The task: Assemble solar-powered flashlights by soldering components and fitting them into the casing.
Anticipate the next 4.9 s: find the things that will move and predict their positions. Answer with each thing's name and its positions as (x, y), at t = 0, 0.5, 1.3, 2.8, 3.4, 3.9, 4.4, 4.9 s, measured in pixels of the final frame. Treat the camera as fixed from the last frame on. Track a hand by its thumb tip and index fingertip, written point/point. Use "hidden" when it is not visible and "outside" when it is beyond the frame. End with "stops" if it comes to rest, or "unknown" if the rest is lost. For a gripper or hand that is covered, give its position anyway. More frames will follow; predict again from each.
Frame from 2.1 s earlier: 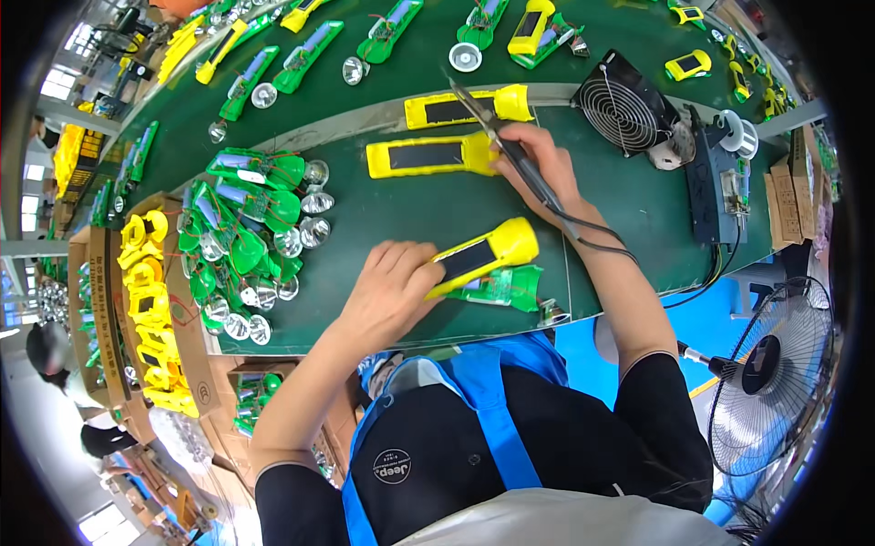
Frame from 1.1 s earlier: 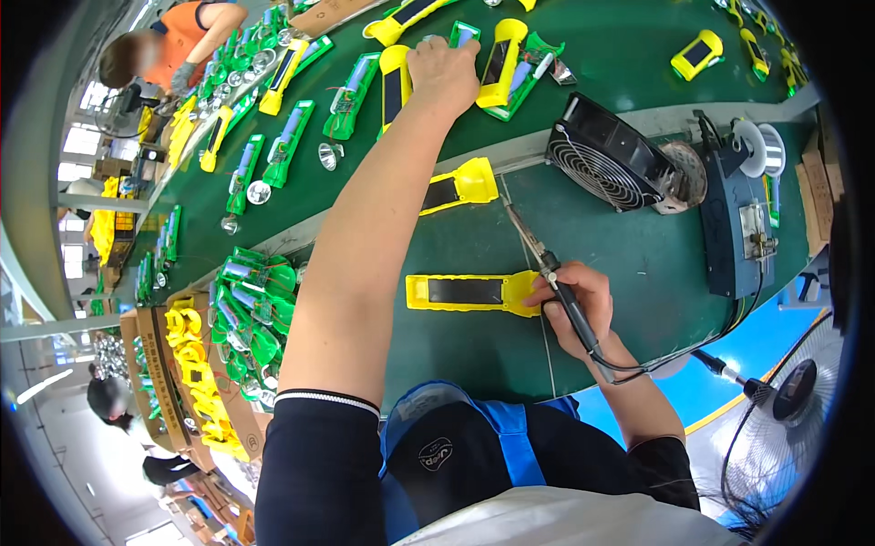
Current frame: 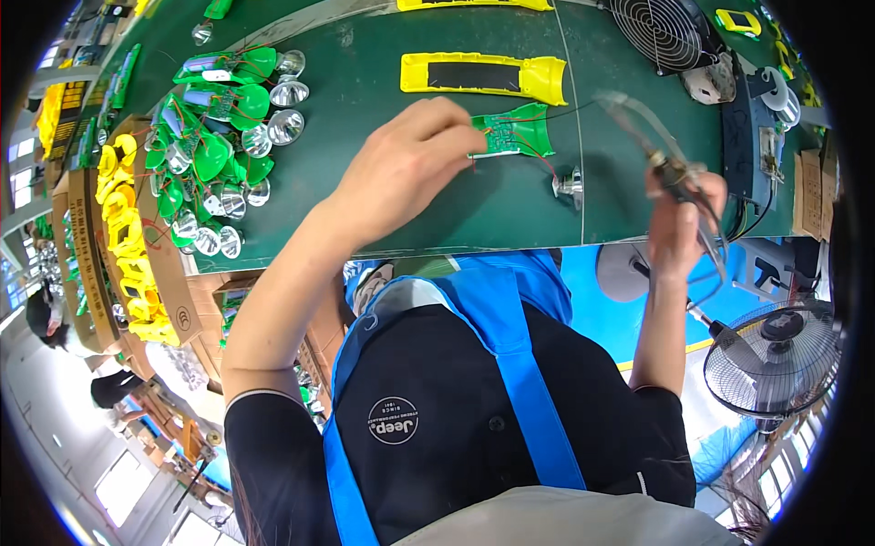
soldering iron: (673, 177) (616, 180) (606, 181) (620, 128) (597, 119) (586, 129) (592, 133) (614, 138)
yellow solar panel casing: (481, 76) (481, 76) (481, 76) (520, 109) (518, 114) (514, 115) (515, 118) (523, 115)
green flashlight body with reflector: (481, 134) (479, 138) (477, 139) (444, 160) stops
left hand: (459, 150)/(477, 129) (482, 152)/(485, 143) (479, 149)/(481, 140) (464, 105)/(461, 102) (473, 107)/(469, 109) stops
right hand: (690, 210)/(685, 177) (628, 174)/(620, 169) (609, 182)/(611, 174) (625, 134)/(626, 120) (600, 107)/(596, 109) (593, 116)/(591, 116) (602, 118)/(599, 119) (630, 137)/(620, 128)

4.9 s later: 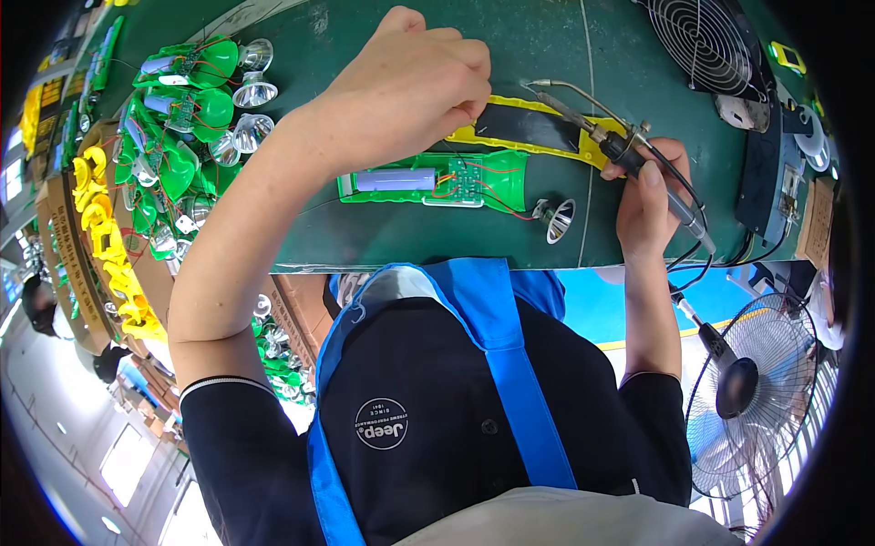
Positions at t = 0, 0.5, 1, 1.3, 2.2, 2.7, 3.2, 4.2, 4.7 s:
soldering iron: (629, 158) (636, 146) (607, 119) (669, 161) (663, 172) (672, 163) (661, 166) (621, 202) (617, 205)
yellow solar panel casing: (528, 127) (537, 124) (513, 134) (510, 138) (508, 142) (509, 141) (517, 129) stops
green flashlight body with reflector: (435, 180) (435, 180) (482, 187) (488, 186) (489, 188) (489, 188) (489, 188) (515, 197) (518, 198)
left hand: (471, 109)/(468, 113) (482, 157)/(484, 143) (528, 159)/(537, 156) (517, 150)/(523, 143) (517, 146)/(514, 146) (522, 147)/(514, 136) (395, 198)/(393, 188) (484, 196)/(487, 196) (484, 191)/(484, 194)
right hand: (648, 164)/(637, 147) (650, 160)/(644, 137) (640, 136)/(626, 107) (685, 155)/(666, 145) (681, 166)/(663, 158) (697, 168)/(676, 152) (692, 178)/(670, 152) (640, 193)/(628, 185) (628, 197)/(623, 185)

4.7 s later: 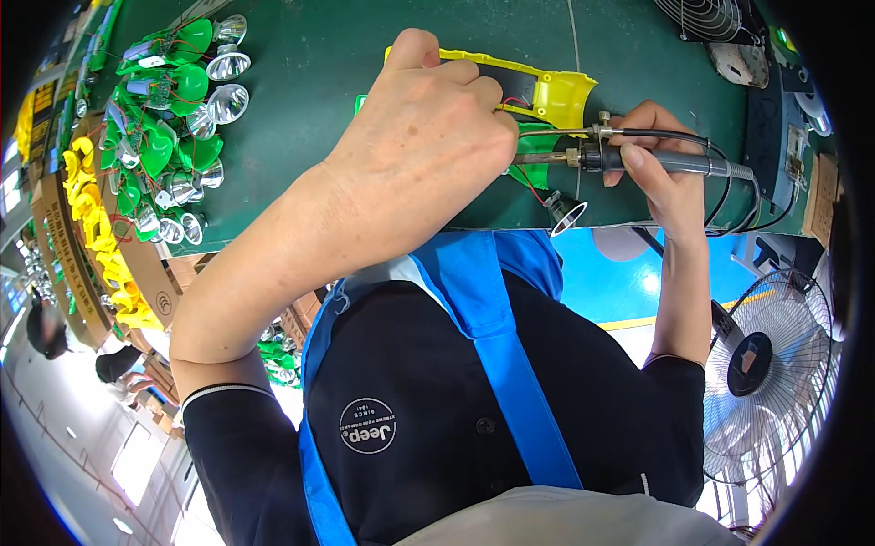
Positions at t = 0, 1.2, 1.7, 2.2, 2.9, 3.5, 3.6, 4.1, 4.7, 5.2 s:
soldering iron: (611, 158) outside (626, 41) (615, 51) (635, 34) (655, 148) (652, 141) (613, 127) (624, 123) (691, 86)
yellow solar panel casing: (498, 85) (481, 109) outside outside outside hidden hidden hidden hidden hidden
green flashlight body with reflector: (499, 150) (480, 158) outside outside outside hidden hidden hidden hidden hidden
yellow solar panel casing: hidden outside outside (492, 17) outside outside stops
green flashlight body with reflector: hidden hidden hidden hidden (437, 73) (467, 73) (463, 72) stops
left hand: (461, 143)/(461, 147) (415, 168)/(422, 120) outside unknown
right hand: (621, 147)/(617, 139) outside (606, 43)/(627, 18) (593, 60)/(617, 32) (613, 36)/(631, 6) (679, 157)/(664, 140) (672, 143)/(657, 131) (626, 121)/(624, 116) (644, 126)/(637, 114) (723, 120)/(705, 84)

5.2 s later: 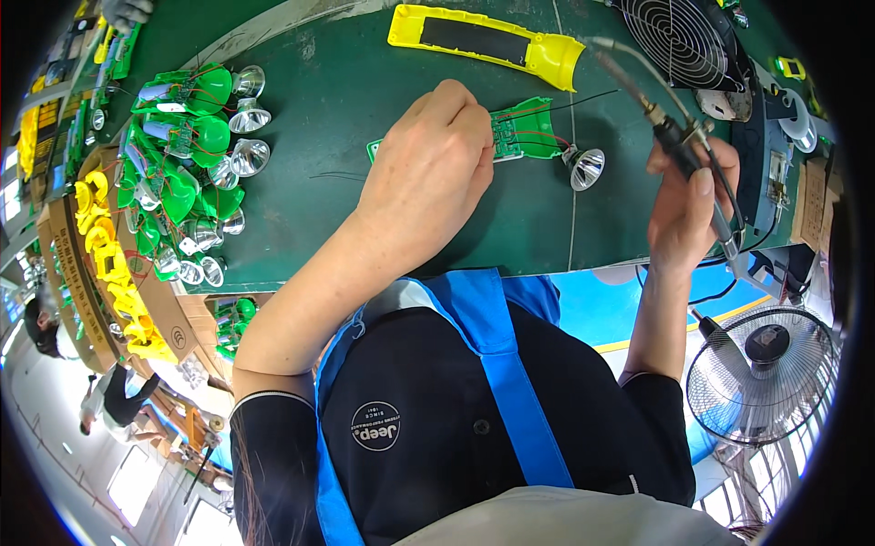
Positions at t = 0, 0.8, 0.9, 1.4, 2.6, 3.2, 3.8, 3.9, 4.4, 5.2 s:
soldering iron: (677, 145) (621, 128) (628, 134) (602, 141) (602, 148) (616, 141) (623, 140) (628, 139) (632, 137) (584, 104)
yellow solar panel casing: (484, 42) (530, 121) (530, 116) (523, 122) (525, 123) (524, 124) (531, 123) (530, 122) (535, 123) (499, 143)
green flashlight body with reflector: (472, 136) (420, 183) (420, 183) (420, 183) (420, 183) (420, 183) (420, 183) (420, 183) (420, 183) (472, 193)
left hand: (473, 150)/(470, 146) (463, 116)/(475, 102) (458, 113)/(460, 105) (464, 115)/(463, 116) (462, 113)/(459, 113) (478, 114)/(471, 114) (479, 114)/(473, 114) (480, 113)/(472, 114) (470, 125)/(469, 115) (522, 163)/(527, 157)
right hand: (704, 176)/(690, 139) (615, 142)/(629, 115) (630, 150)/(640, 126) (611, 125)/(607, 126) (601, 137)/(600, 131) (637, 138)/(625, 129) (645, 145)/(632, 131) (649, 148)/(638, 133) (654, 147)/(643, 128) (600, 106)/(589, 85)

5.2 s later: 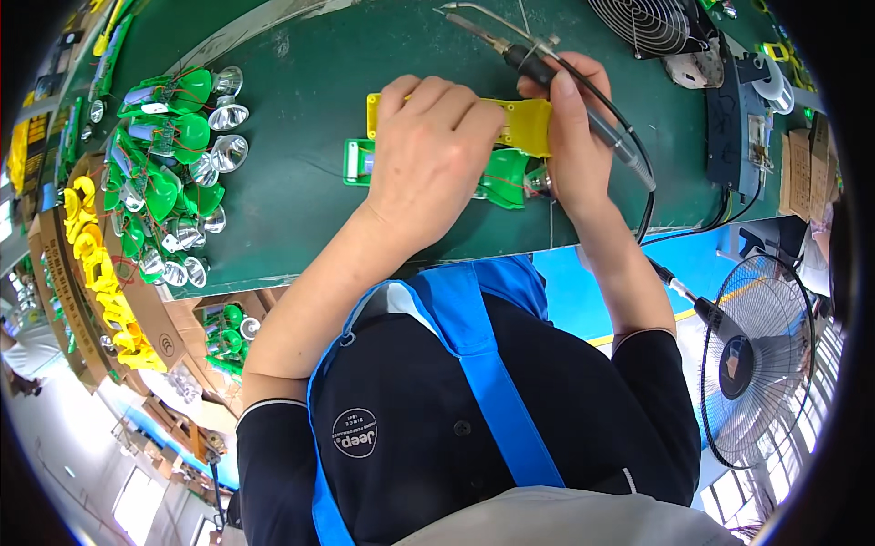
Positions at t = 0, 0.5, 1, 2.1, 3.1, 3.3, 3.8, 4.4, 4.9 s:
soldering iron: (547, 76) (605, 124) (589, 125) (631, 127) (613, 162) (594, 161) (582, 171) (591, 170) (628, 144)
green flashlight body with reflector: (440, 169) (444, 170) (444, 170) (444, 170) (449, 172) (449, 173) (461, 178) (461, 177) (435, 166)
left hand: (490, 137)/(493, 131) (460, 132)/(471, 125) (472, 130)/(467, 131) (462, 129)/(471, 124) (436, 191)/(448, 182) (439, 186)/(444, 184) (438, 184)/(445, 179) (438, 178)/(446, 176) (441, 89)/(440, 45)
right hand: (562, 75)/(550, 59) (617, 110)/(607, 111) (597, 112)/(594, 111) (652, 125)/(631, 115) (633, 155)/(613, 145) (619, 142)/(600, 144) (590, 159)/(583, 155) (601, 159)/(592, 155) (657, 144)/(630, 129)

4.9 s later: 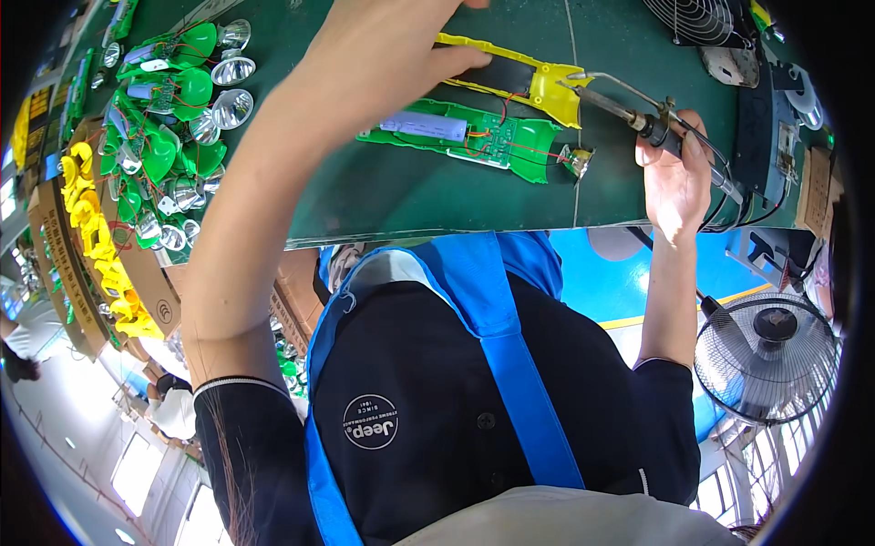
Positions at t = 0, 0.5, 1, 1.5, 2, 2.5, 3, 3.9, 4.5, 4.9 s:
soldering iron: (663, 136) (674, 143) (675, 153) (666, 162) (679, 102) hidden hidden (726, 158) (700, 154) (693, 151)
yellow solar panel casing: (503, 74) (456, 71) outside outside outside outside outside outside hidden hidden
green flashlight body with reflector: (462, 135) (475, 96) outside outside outside outside outside outside outside hidden
green flashlight body with reflector: hidden outside outside hidden (331, 147) (340, 155) stops
bunch of yellow casings: hidden hidden hidden hidden (83, 181) (83, 181) (91, 166) outside outside outside
yellow solar panel casing: hidden hidden hidden hidden hidden hidden hidden (466, 32) (534, 25) (524, 63)
left hand: (475, 53)/(477, 8) (399, 113)/(384, 82) unknown
right hand: (693, 141)/(666, 121) (694, 147)/(677, 134) (696, 161)/(677, 148) (690, 167)/(678, 155) (698, 123)/(685, 100) (700, 134)/(705, 110) (715, 81)/(722, 78) (745, 185)/(735, 162) (720, 178)/(709, 149) (719, 177)/(705, 137)

